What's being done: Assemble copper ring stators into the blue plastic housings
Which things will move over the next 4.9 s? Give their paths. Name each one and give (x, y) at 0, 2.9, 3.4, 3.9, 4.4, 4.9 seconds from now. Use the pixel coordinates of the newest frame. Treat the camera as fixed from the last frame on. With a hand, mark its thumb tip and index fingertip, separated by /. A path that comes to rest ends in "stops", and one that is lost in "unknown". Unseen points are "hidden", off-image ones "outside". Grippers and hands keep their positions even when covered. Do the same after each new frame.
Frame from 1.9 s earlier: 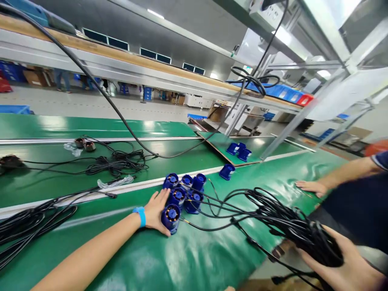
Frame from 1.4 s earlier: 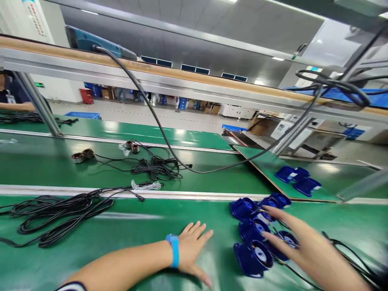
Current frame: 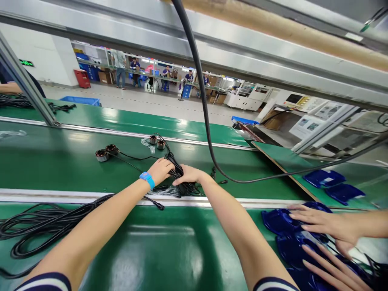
bunch of copper stators with black cables: (178, 174) (214, 274) stops
bunch of copper stators with black cables: (45, 226) (45, 226) (45, 226) (61, 234) (106, 208) (250, 252)
clear plastic wrapper: (165, 191) (160, 185) (184, 161) (203, 162) stops
right hand: (174, 183)/(175, 172) (159, 200)/(154, 191) (170, 173)/(176, 157) (94, 243)/(84, 206) (131, 225)/(122, 194) (286, 268)/(270, 223)

